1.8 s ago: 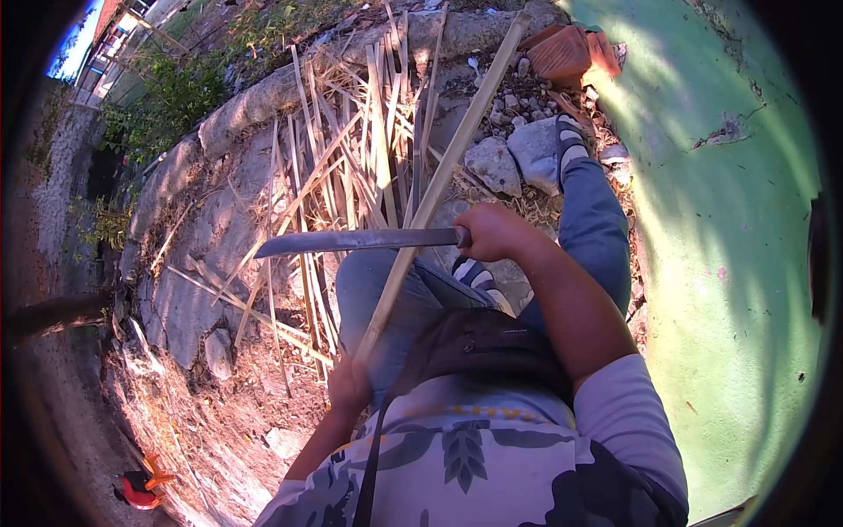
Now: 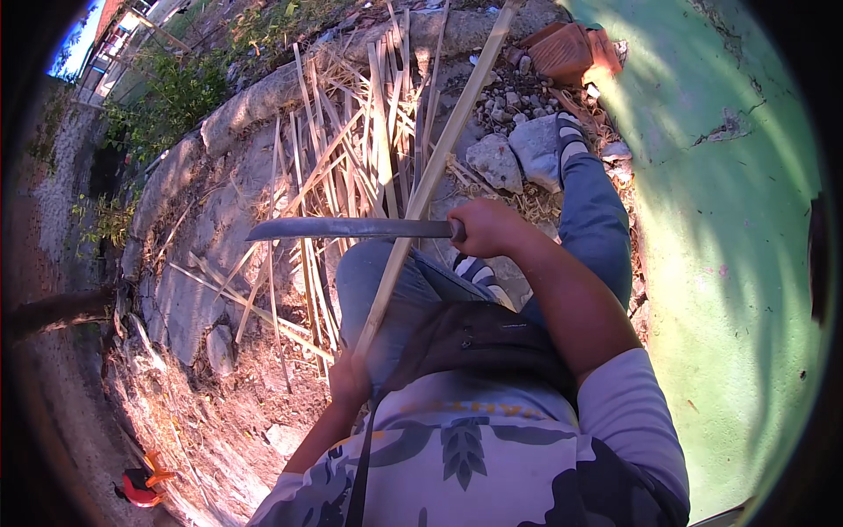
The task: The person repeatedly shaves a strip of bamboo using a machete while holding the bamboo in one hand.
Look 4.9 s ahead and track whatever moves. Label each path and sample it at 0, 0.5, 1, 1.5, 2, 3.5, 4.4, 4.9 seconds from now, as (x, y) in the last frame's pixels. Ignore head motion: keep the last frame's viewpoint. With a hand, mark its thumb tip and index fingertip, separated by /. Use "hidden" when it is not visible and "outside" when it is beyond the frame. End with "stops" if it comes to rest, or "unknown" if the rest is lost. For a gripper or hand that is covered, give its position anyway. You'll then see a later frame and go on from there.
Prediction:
long steel machete: (371, 228) (382, 220) (406, 190) (419, 164) (411, 174) (418, 136) (403, 163) (395, 167)
long pale bamboo strip: (428, 180) (431, 185) (432, 191) (436, 193) (434, 193) (420, 169) (417, 171) (417, 163)
right hand: (460, 243)/(459, 232) (463, 242)/(467, 229) (479, 221)/(482, 219) (483, 210)/(483, 205) (484, 215)/(487, 210) (478, 203)/(483, 194) (473, 218)/(475, 208) (473, 210)/(477, 199)

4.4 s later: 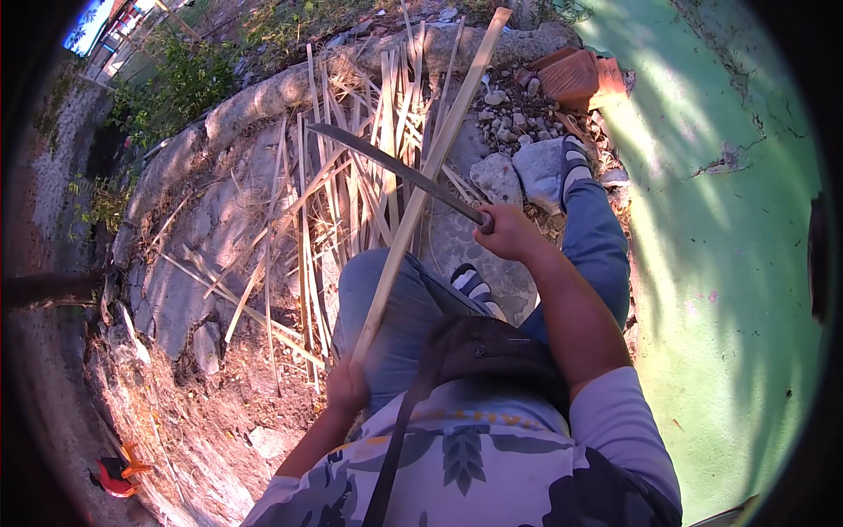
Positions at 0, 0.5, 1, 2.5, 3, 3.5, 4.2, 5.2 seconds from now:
long steel machete: (412, 175) (405, 179) (405, 177) (406, 175) (405, 176) (405, 176) (409, 177) (434, 195)
left hand: (354, 361)/(358, 362) (354, 362)/(358, 359) (354, 362)/(358, 354) (353, 362)/(357, 362) (352, 361)/(357, 363) (352, 360)/(358, 360) (355, 361)/(354, 368) (357, 342)/(357, 349)
right hand: (477, 235)/(479, 225) (478, 227)/(482, 216) (473, 228)/(479, 221) (466, 233)/(474, 226) (464, 234)/(471, 225) (465, 234)/(471, 225) (482, 223)/(484, 216) (499, 248)/(512, 229)

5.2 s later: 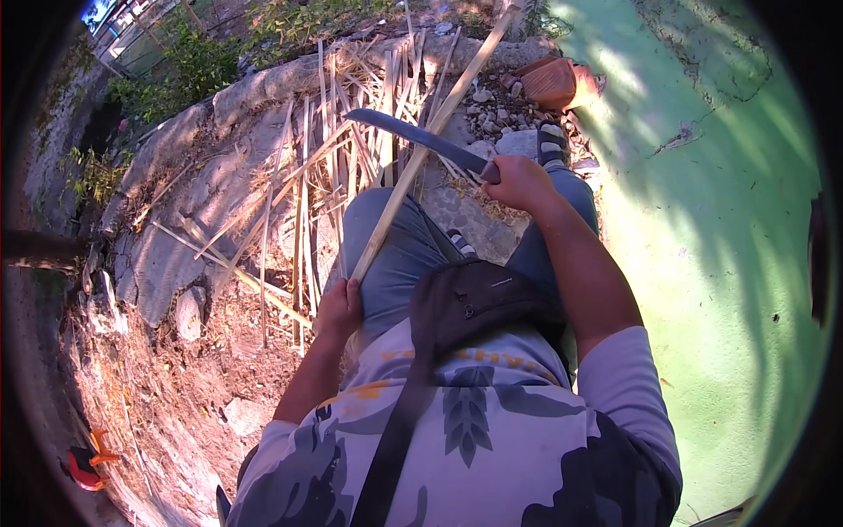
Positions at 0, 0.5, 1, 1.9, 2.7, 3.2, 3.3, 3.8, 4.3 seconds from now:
long steel machete: (433, 142) (426, 166) (412, 194) (414, 193) (436, 143) (406, 180) (421, 131) (415, 188) (426, 131)
long pale bamboo strip: (424, 149) (429, 137) (437, 143) (445, 125) (454, 131) (451, 119) (445, 128) (452, 140) (448, 137)
right hand: (486, 187)/(496, 174) (496, 202)/(506, 184) (485, 206)/(485, 196) (493, 198)/(492, 189) (507, 171)/(508, 163) (482, 180)/(485, 169) (492, 162)/(497, 153) (492, 185)/(488, 177) (496, 170)/(499, 163)

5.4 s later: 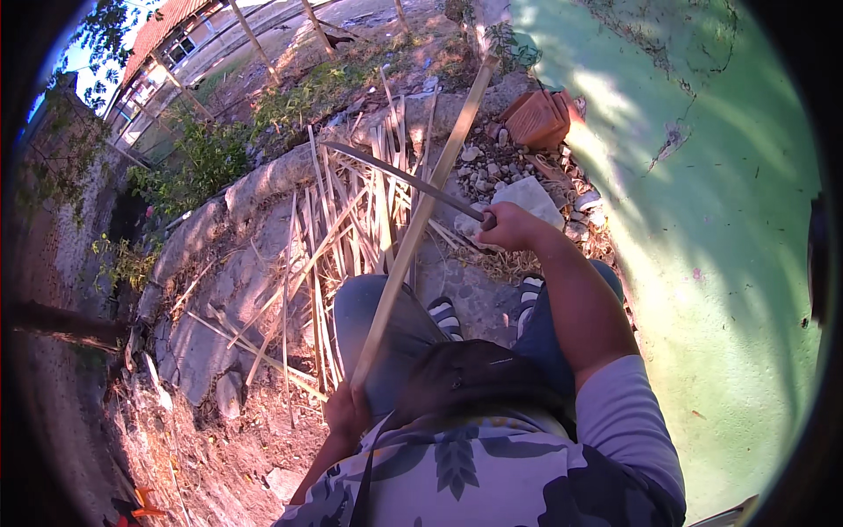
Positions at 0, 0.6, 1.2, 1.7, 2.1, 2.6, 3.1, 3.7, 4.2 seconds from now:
long steel machete: (419, 183) (424, 174) (416, 184) (402, 288) (410, 221) (393, 256) (419, 200) (423, 179) (390, 236)
long pale bamboo strip: (421, 215) (421, 225) (400, 213) (425, 234) (426, 236) (419, 235) (427, 237) (429, 230) (423, 227)
right hand: (479, 241)/(483, 231) (481, 234)/(487, 225) (482, 228)/(484, 220) (477, 275)/(476, 264) (477, 248)/(478, 241) (475, 271)/(467, 266) (483, 237)/(482, 235) (483, 231)/(479, 227) (466, 270)/(463, 259)

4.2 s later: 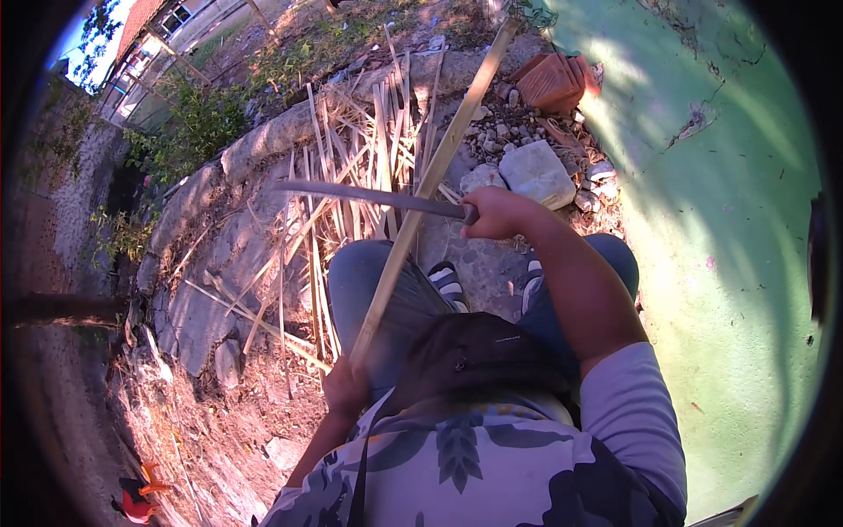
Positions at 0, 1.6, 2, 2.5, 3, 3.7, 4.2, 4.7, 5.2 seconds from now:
long steel machete: (391, 199) (398, 148) (420, 169) (400, 161) (383, 224) (410, 149) (388, 271) (381, 204) (441, 109)
long pale bamboo strip: (427, 190) (422, 179) (438, 182) (433, 197) (430, 196) (421, 190) (423, 184) (418, 174) (422, 183)
right hand: (472, 238)/(470, 226) (485, 196)/(486, 184) (499, 188)/(509, 177) (480, 193)/(479, 188) (471, 219)/(471, 212) (481, 190)/(486, 188) (456, 235)/(460, 229) (463, 212)/(467, 204) (494, 179)/(497, 171)

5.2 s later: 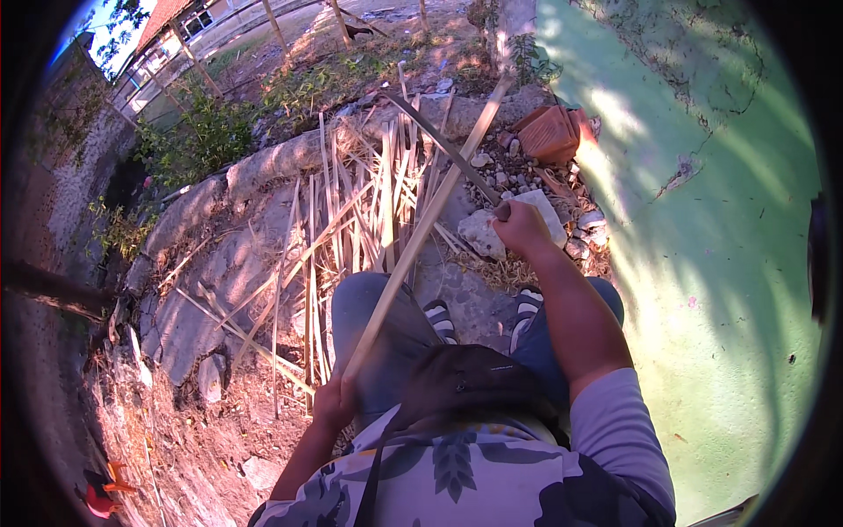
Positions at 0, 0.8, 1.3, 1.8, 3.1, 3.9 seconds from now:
long steel machete: (452, 153) (430, 162) (405, 209) (389, 248) (411, 203) (404, 196)
long pale bamboo strip: (427, 221) (417, 215) (416, 214) (414, 216) (418, 219) (414, 210)
right hand: (494, 222)/(498, 215) (483, 227)/(483, 221) (478, 247)/(474, 242) (466, 264)/(465, 255) (480, 240)/(483, 236) (469, 245)/(471, 239)

